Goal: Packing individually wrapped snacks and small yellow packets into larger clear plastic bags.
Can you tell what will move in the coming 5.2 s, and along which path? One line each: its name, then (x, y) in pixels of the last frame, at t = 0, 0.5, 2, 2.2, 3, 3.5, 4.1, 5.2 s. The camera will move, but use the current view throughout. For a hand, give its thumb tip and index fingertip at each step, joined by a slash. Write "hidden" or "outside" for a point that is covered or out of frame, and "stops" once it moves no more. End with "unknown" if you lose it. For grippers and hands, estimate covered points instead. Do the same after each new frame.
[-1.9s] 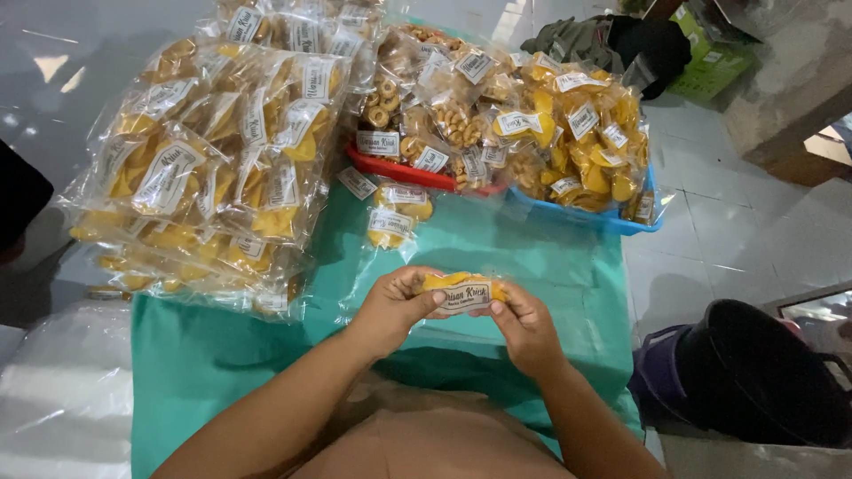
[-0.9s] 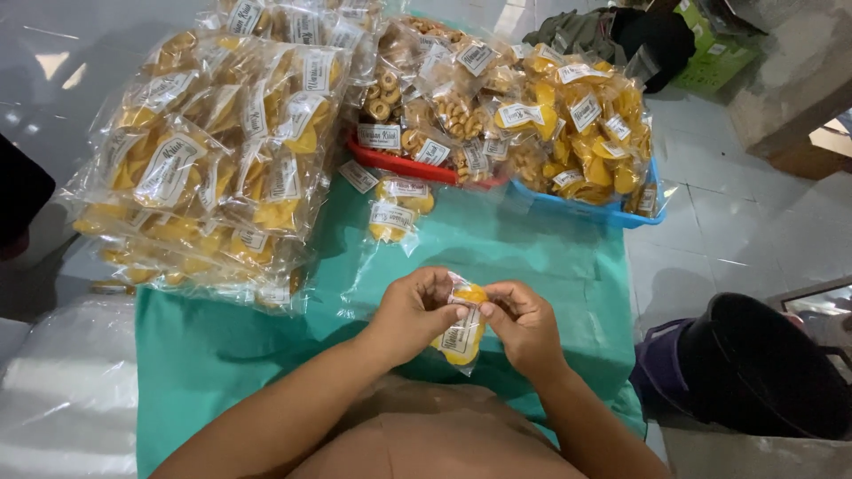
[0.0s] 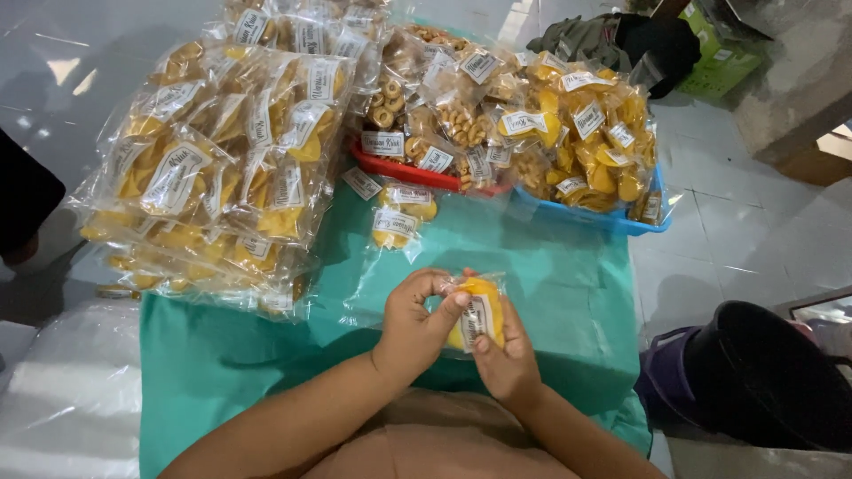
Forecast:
small yellow snack packet with white label: (475, 314) (570, 275) hidden hidden (628, 250) (625, 250) (636, 257) (542, 249)
left hand: (462, 299)/(457, 296) (433, 391)/(423, 380) (224, 432)/(230, 442) (215, 409)/(204, 426) (515, 451)/(518, 434) (528, 358)/(539, 312) (430, 291)/(448, 245) (398, 264)/(388, 225)
right hand: (476, 343)/(483, 288) (561, 299)/(571, 268) unknown

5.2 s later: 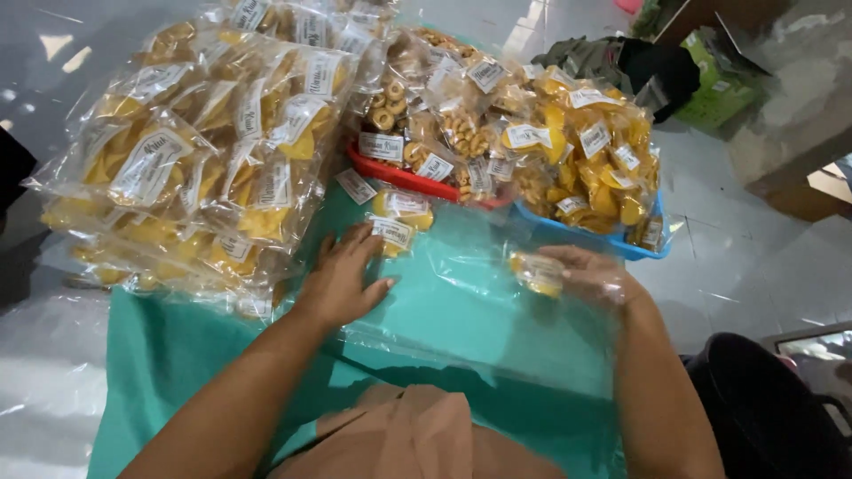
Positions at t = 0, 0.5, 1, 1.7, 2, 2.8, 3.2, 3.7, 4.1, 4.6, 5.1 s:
small yellow snack packet with white label: (538, 273) (472, 272) (457, 244) (443, 293) (421, 283) (403, 269) (409, 273) (402, 269) (410, 278) (396, 284) (400, 281)
large clear plastic bag: (479, 290) (475, 289) (469, 285) (467, 287) (464, 289) (463, 294) (464, 296) (462, 297) (465, 300) (470, 312) (480, 313)
left hand: (389, 282)/(381, 240) (390, 282)/(383, 240) (393, 285)/(384, 240) (394, 289)/(382, 240) (398, 290)/(384, 242) (399, 289)/(379, 233) (392, 284)/(374, 238) (388, 282)/(382, 266) (387, 281)/(381, 258) (387, 291)/(386, 267) (377, 310)/(395, 282)
right hand: (558, 277)/(543, 252) (508, 271)/(496, 253) (499, 254)/(480, 236) (493, 286)/(470, 278) (473, 284)/(448, 272) (437, 282)/(430, 262) (432, 287)/(425, 247) (428, 278)/(412, 253) (422, 276)/(405, 255) (408, 279)/(408, 259) (426, 311)/(420, 291)

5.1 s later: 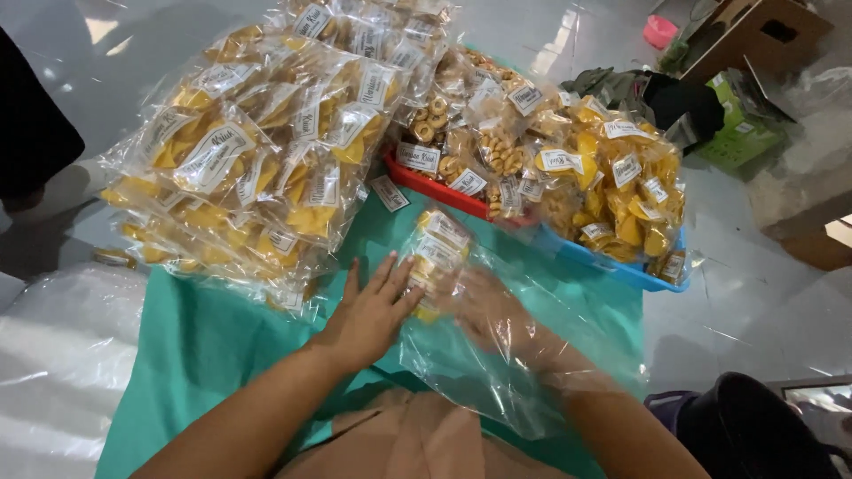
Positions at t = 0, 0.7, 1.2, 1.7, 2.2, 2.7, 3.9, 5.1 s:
small yellow snack packet with white label: (429, 287) (416, 284) (411, 276) (409, 273) (410, 265) stops
small yellow snack packet with white label: (655, 190) (655, 190) (655, 190) (655, 190) (655, 190) (655, 190) (681, 215) (481, 349)
large clear plastic bag: (503, 327) (498, 334) (496, 335) (498, 343) (499, 331) (495, 309) (512, 307) (512, 307)
left hand: (398, 315)/(418, 288) (392, 326)/(417, 299) (394, 326)/(420, 293) (381, 331)/(404, 304) (376, 341)/(404, 313) (415, 329)/(418, 296) (428, 332)/(432, 303) (466, 334)/(476, 315)
right hand: (447, 320)/(444, 299) (453, 308)/(437, 281) (450, 327)/(426, 301) (442, 329)/(418, 302) (451, 307)/(438, 266) (573, 332)/(560, 307) (690, 237)/(693, 229) (499, 377)/(502, 337)

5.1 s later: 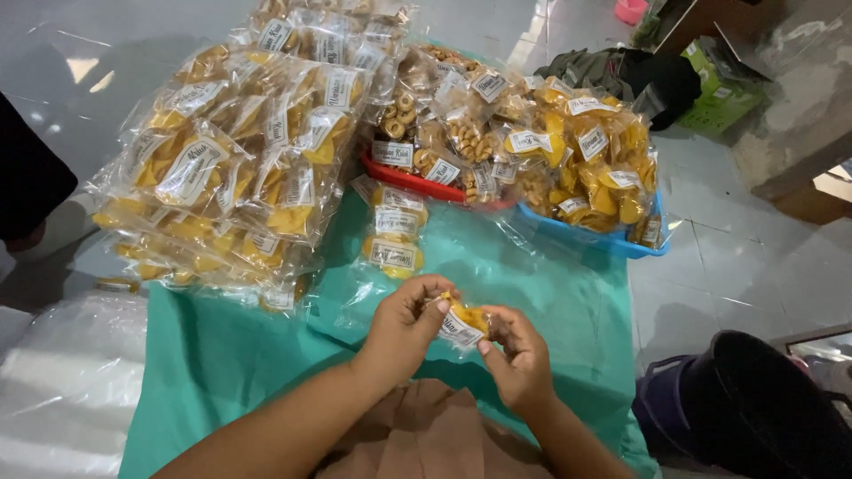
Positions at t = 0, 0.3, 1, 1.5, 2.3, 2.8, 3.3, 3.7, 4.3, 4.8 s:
small yellow snack packet with white label: (462, 323) (461, 340) (574, 308) (573, 313) (485, 273) (438, 273) (425, 274) (430, 275) (420, 276) (407, 276)
large clear plastic bag: (490, 282) (490, 282) (490, 282) (489, 281) (481, 272) (480, 267) (475, 267) (476, 268) (476, 272) (478, 276)
left hand: (444, 310)/(453, 291) (460, 338)/(451, 279) (417, 309)/(417, 281) (382, 298)/(372, 252) (379, 296)/(370, 252) (378, 296)/(370, 251) (379, 295)/(370, 251) (378, 296)/(371, 251) (381, 305)/(384, 258) (410, 330)/(419, 287)
right hand: (483, 348)/(481, 310) (484, 338)/(493, 298) (590, 316)/(601, 282) (591, 316)/(588, 293) (516, 272)/(499, 242) (461, 266)/(456, 250) (445, 278)/(448, 263) (448, 279)/(450, 264) (434, 273)/(442, 260) (426, 275)/(431, 268)

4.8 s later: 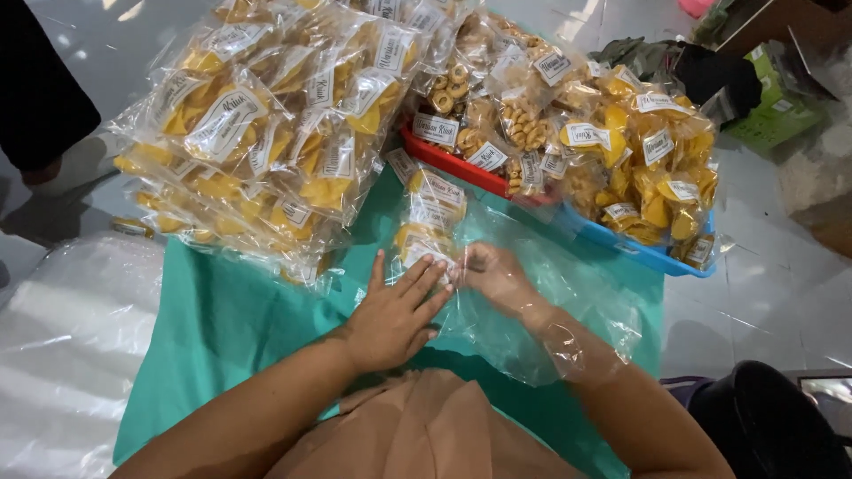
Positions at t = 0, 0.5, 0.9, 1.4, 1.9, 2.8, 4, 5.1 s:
small yellow snack packet with white label: (433, 270) (412, 267) (409, 253) (406, 253) (422, 259) stops
small yellow snack packet with white label: (698, 250) (698, 250) (698, 250) (698, 250) (698, 250) (710, 261) (499, 318) (587, 343)
left hand: (433, 330)/(450, 288) (431, 333)/(450, 287) (425, 322)/(446, 275) (412, 320)/(421, 294) (408, 325)/(427, 296) (418, 341)/(438, 291) (500, 321)/(491, 304) (419, 310)/(413, 252)
right hand: (454, 273)/(461, 267) (454, 266)/(441, 250) (447, 271)/(442, 255) (464, 276)/(432, 265) (476, 288)/(463, 259) (692, 264)/(710, 267) (489, 361)/(501, 310) (609, 344)/(604, 331)

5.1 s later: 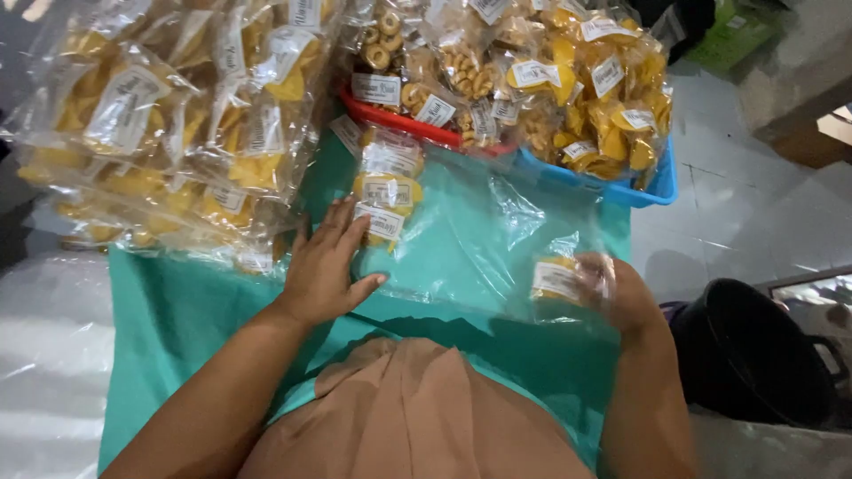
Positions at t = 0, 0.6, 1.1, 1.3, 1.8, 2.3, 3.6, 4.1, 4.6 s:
small yellow snack packet with white label: (558, 279) (498, 262) (456, 226) (441, 232) (431, 213) (394, 240) (382, 224) (370, 225) (377, 277)
large clear plastic bag: (482, 237) (486, 237) (490, 231) (493, 230) (489, 231) (479, 243) (481, 258) stops
left hand: (382, 275)/(367, 216) (384, 276)/(366, 215) (384, 277)/(366, 217) (384, 277)/(366, 216) (382, 278)/(366, 216) (427, 295)/(435, 252) (382, 262)/(387, 215) (391, 275)/(394, 235) (421, 242)/(424, 200)
right hand: (582, 277)/(576, 265) (510, 256)/(500, 240) (483, 228)/(472, 210) (467, 233)/(456, 213) (461, 212)/(445, 199) (428, 242)/(422, 231) (429, 254)/(409, 238) (444, 228)/(426, 216) (441, 231)/(425, 220)

